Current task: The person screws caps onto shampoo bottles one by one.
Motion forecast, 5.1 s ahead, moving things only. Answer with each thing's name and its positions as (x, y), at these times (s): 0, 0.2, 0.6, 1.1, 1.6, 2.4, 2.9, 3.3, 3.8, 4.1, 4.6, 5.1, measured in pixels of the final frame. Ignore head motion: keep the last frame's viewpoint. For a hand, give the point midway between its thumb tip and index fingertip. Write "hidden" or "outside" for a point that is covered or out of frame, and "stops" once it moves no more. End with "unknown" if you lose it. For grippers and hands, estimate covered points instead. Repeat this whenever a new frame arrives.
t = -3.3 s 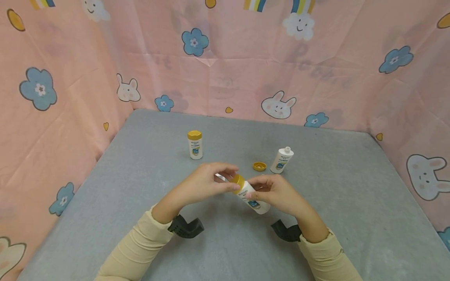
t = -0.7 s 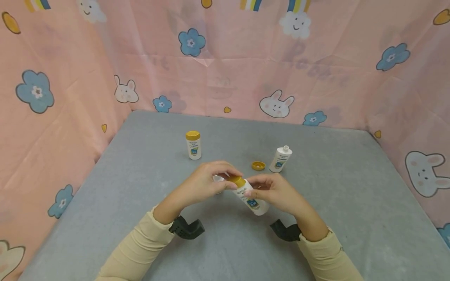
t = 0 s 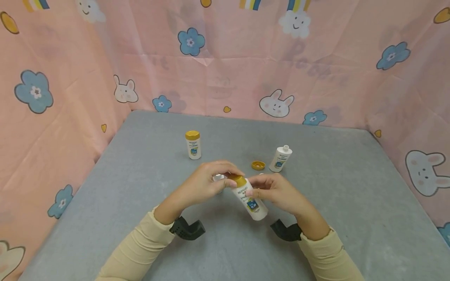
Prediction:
white shampoo bottle: (251, 201) (250, 203) (250, 196) stops

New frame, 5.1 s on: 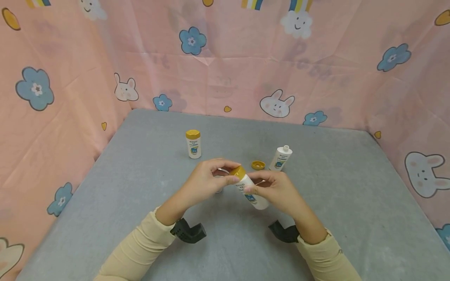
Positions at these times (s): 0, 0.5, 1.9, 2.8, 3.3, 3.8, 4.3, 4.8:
white shampoo bottle: (252, 193) (253, 193) (252, 195) (250, 198) (250, 196) (245, 166) (239, 148) (234, 150)
yellow bottle cap: (238, 173) (240, 172) (239, 174) (240, 177) (240, 175) (239, 145) (236, 129) (234, 136)
left hand: (246, 173) (247, 171) (247, 173) (247, 176) (247, 173) (244, 147) (243, 131) (241, 137)
right hand: (250, 184) (252, 183) (251, 184) (251, 185) (252, 183) (250, 155) (247, 137) (246, 138)

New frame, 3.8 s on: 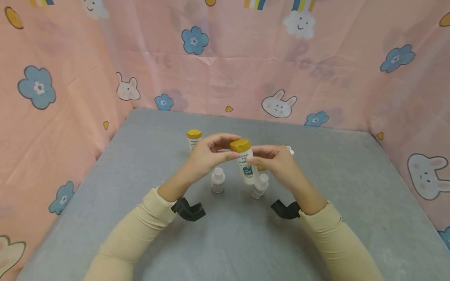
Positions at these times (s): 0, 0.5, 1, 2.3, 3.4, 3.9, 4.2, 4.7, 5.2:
white shampoo bottle: (247, 166) (243, 148) (236, 151) hidden (237, 154) stops
yellow bottle cap: (240, 145) (239, 129) (235, 136) (235, 141) stops
white shampoo bottle: (290, 151) (290, 151) (290, 151) (290, 151) (287, 161) (288, 161) (288, 160) (290, 156) (282, 154)
yellow bottle cap: (260, 168) (260, 168) (260, 168) (260, 168) (260, 168) (262, 166) (261, 165) (263, 155) (247, 146)
left hand: (246, 147) (244, 131) (242, 137) (265, 149) (270, 160) (269, 164) (269, 163) (268, 155) (250, 146)
right hand: (252, 155) (248, 138) (248, 139) (277, 131) (289, 156) (289, 157) (290, 157) (290, 151) (276, 150)

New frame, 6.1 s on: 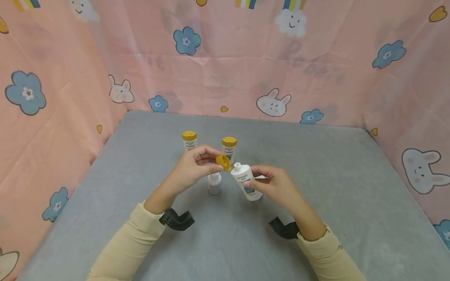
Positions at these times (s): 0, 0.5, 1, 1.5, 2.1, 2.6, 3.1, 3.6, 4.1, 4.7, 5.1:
white shampoo bottle: (247, 183) (246, 188) (246, 192) stops
yellow bottle cap: (224, 162) (228, 170) (230, 177) stops
left hand: (229, 161) (234, 169) (238, 175) (239, 177) (239, 174) (241, 174) (241, 176) stops
right hand: (250, 178) (247, 185) stops

